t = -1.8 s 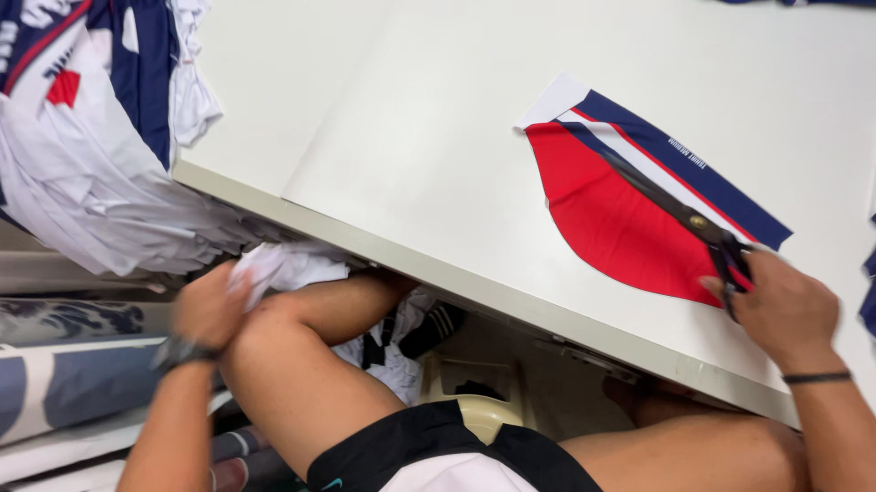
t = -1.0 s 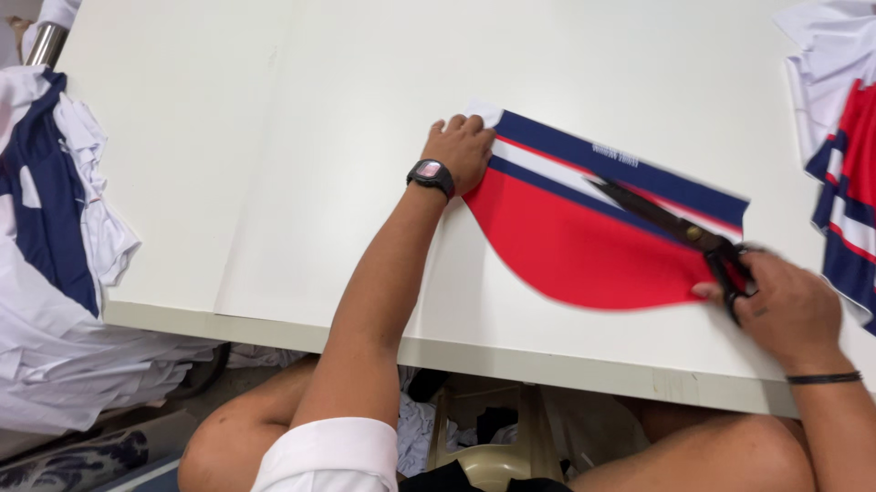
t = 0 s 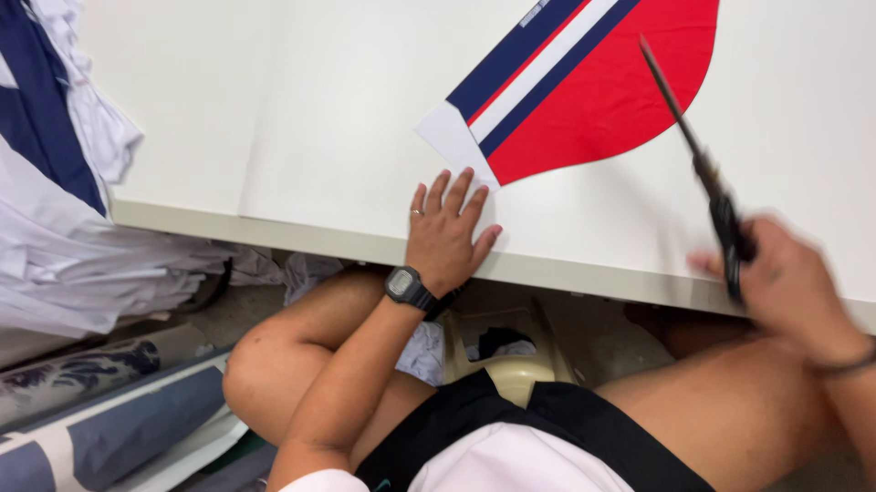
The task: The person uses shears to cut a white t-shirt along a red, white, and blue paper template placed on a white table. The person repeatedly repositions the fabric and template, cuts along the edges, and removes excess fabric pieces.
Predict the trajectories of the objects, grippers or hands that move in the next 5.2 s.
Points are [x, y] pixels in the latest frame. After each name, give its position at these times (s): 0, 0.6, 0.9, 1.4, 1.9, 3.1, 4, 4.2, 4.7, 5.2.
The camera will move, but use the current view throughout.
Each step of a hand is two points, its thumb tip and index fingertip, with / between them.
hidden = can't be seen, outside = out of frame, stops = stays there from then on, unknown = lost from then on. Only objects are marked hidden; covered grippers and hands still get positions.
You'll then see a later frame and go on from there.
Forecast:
large black-handled shears: [706, 175] [556, 261] [542, 252] [538, 254] [535, 252] [516, 225] [515, 213] [512, 209] stops
trimmed red, white and navy sleeve piece: [589, 75] [570, 93] [570, 108] [573, 110] [567, 110] [566, 110] [565, 97] stops
left hand: [494, 228]/[481, 187] [494, 229]/[483, 192] [494, 230]/[483, 191] [495, 228]/[485, 189] [496, 229]/[483, 190] [497, 230]/[483, 190] [476, 204]/[459, 164] stops
right hand: [699, 261]/[737, 253] [582, 308]/[582, 323] [563, 300]/[563, 314] [552, 299]/[566, 321] [546, 298]/[567, 323] [529, 266]/[548, 297] [538, 248]/[545, 276] [535, 246]/[543, 274] [534, 242]/[542, 271] [536, 236]/[538, 264]

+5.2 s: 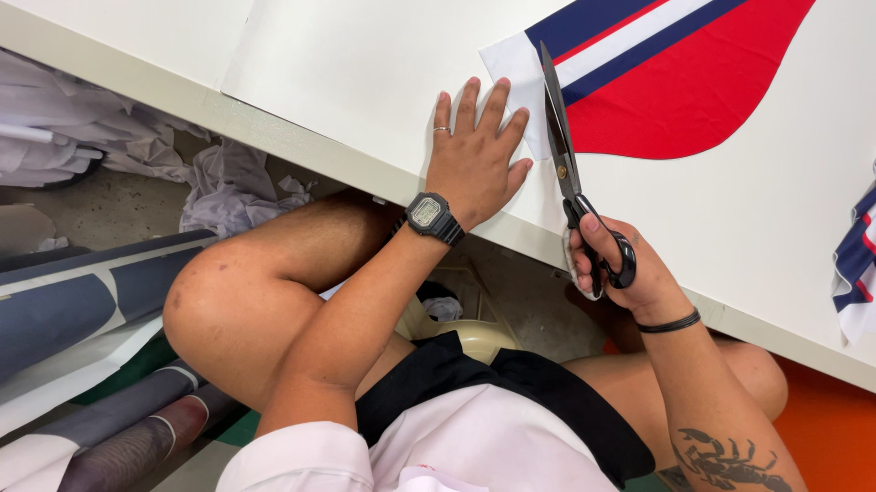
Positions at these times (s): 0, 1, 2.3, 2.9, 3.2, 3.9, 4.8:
large black-handled shears: [567, 174] [565, 179] [600, 137] [592, 117] [594, 114] [592, 100] [857, 208]
trimmed red, white and navy sleeve piece: [656, 70] [657, 68] [695, 44] [690, 44] [688, 44] [691, 20] [721, 82]
right hand: [587, 215]/[574, 245] [594, 223]/[575, 252] [628, 179]/[624, 208] [625, 159]/[617, 188] [626, 156]/[624, 187] [610, 147]/[632, 177] [771, 210]/[759, 236]

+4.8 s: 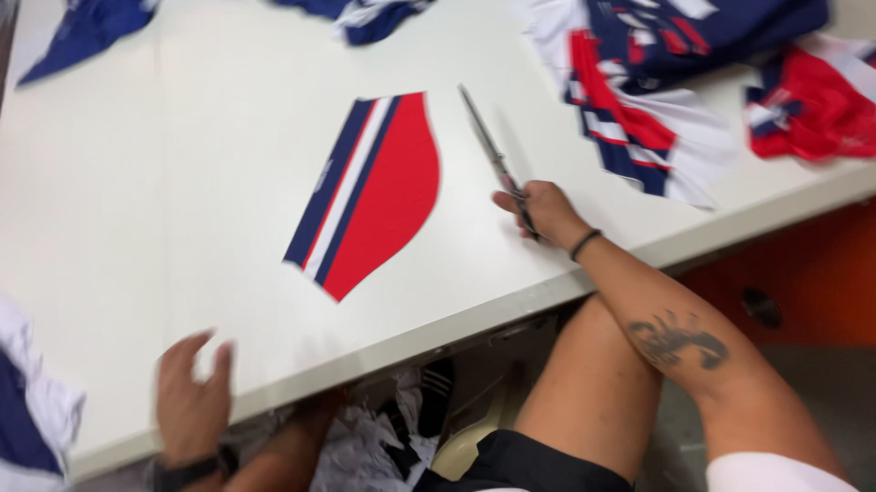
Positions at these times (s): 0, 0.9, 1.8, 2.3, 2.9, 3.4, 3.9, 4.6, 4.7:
large black-handled shears: [498, 164] [521, 186] [583, 122] [552, 145] [527, 174] [477, 231] stops
trimmed red, white and navy sleeve piece: [370, 191] [448, 131] [578, 96] stops
white fabric panel with printed sleeve: [630, 123] [630, 123] [207, 389] [222, 373] [246, 346] [393, 237] [402, 165] [500, 171] [511, 165]
left hand: [222, 342]/[207, 329] [479, 158]/[477, 120] [11, 322]/[11, 310] unknown
right hand: [491, 196]/[514, 207] [497, 277]/[526, 256] [570, 171]/[609, 180] [556, 188]/[599, 178] [528, 183]/[543, 173] [391, 107]/[396, 87] [410, 248]/[419, 234] [349, 434]/[351, 413] [427, 337]/[432, 321]

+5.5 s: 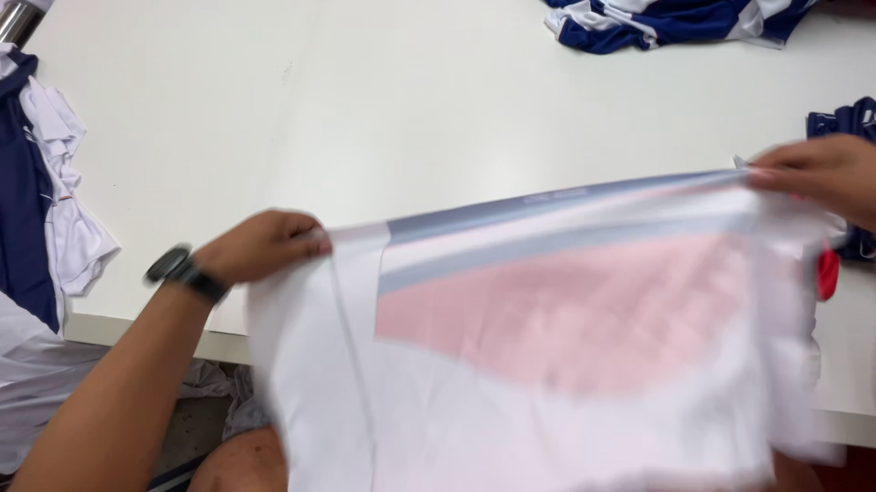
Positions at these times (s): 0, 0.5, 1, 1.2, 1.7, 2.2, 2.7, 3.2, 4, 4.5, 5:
large black-handled shears: [792, 399] [792, 399] [792, 399] [792, 399] [823, 289] [691, 323] [551, 360] [513, 318] stops
white fabric panel with printed sleeve: [547, 321] [497, 91] [509, 150] [503, 150] [522, 172] [530, 181] [520, 176] [525, 188] [532, 193] stops
left hand: [326, 243]/[316, 246] [296, 175]/[294, 171] [407, 270]/[392, 222] [393, 296]/[380, 248] [424, 308]/[416, 261] [441, 313]/[424, 286] [452, 302]/[447, 268] [455, 307]/[448, 273] [458, 307]/[455, 268] stops
right hand: [736, 180]/[742, 182] [735, 72]/[753, 66] [617, 207]/[639, 153] [673, 218]/[701, 178] [780, 327]/[816, 351] unknown

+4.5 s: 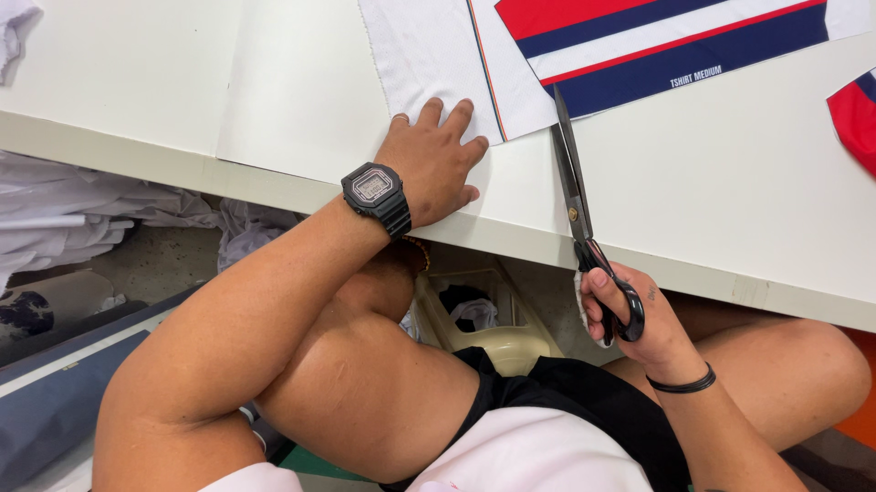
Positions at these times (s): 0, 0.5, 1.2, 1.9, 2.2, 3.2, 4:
large black-handled shears: [578, 215] [579, 219] [611, 219] [612, 202] [615, 200] [583, 181] [573, 175]
white fabric panel with printed sleeve: [616, 48] [619, 47] [627, 10] [636, 11] [641, 12] [636, 6] [630, 9]
left hand: [475, 195]/[478, 141] [475, 197]/[482, 143] [501, 142]/[471, 118] [500, 140]/[469, 109] stops
right hand: [594, 269]/[583, 295] [600, 273]/[581, 296] [642, 247]/[635, 273] [651, 227]/[645, 255] [651, 225]/[651, 255] [635, 198]/[637, 232] [626, 190]/[644, 222]

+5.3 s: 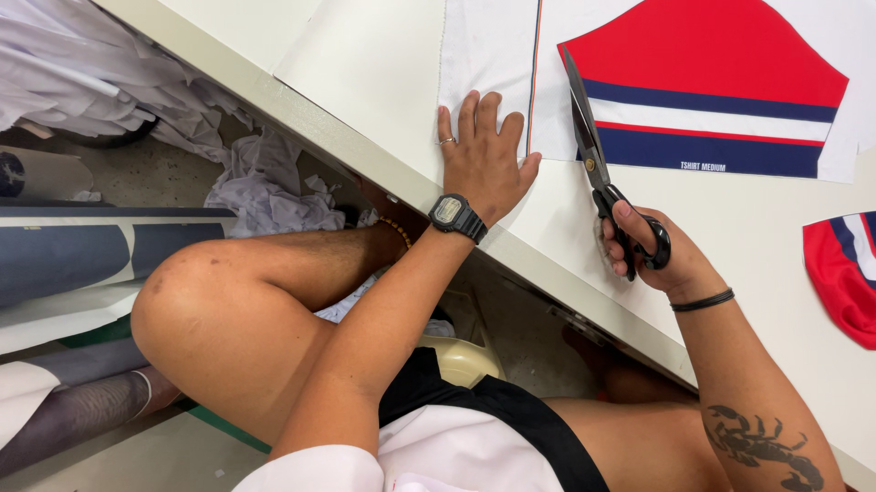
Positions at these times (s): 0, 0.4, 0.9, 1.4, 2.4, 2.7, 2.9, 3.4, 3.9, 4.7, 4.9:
large black-handled shears: [593, 164] [594, 160] [590, 158] [587, 157] [582, 133] [635, 221] [692, 193] [770, 185] [840, 318] [587, 318] [609, 337]
white fabric panel with printed sleeve: [671, 89] [670, 87] [671, 86] [669, 78] [666, 59] [686, 67] [691, 72] [601, 138] [536, 79] [590, 107] [548, 103]
left hand: [534, 159]/[516, 123] [535, 159]/[516, 123] [534, 158]/[516, 123] [534, 157]/[513, 122] [530, 151]/[512, 122] [495, 33]/[475, 19] outside [515, 166]/[483, 140] outside [501, 210]/[501, 156] [581, 228]/[591, 169]
right hand: [621, 199]/[609, 235] [626, 195]/[610, 231] [612, 193]/[606, 228] [608, 192]/[604, 227] [608, 168]/[601, 204] [637, 279]/[649, 297] [651, 267]/[688, 260] [727, 256]/[772, 230] [754, 357]/[770, 342] [607, 396]/[575, 379] [606, 422]/[579, 388]

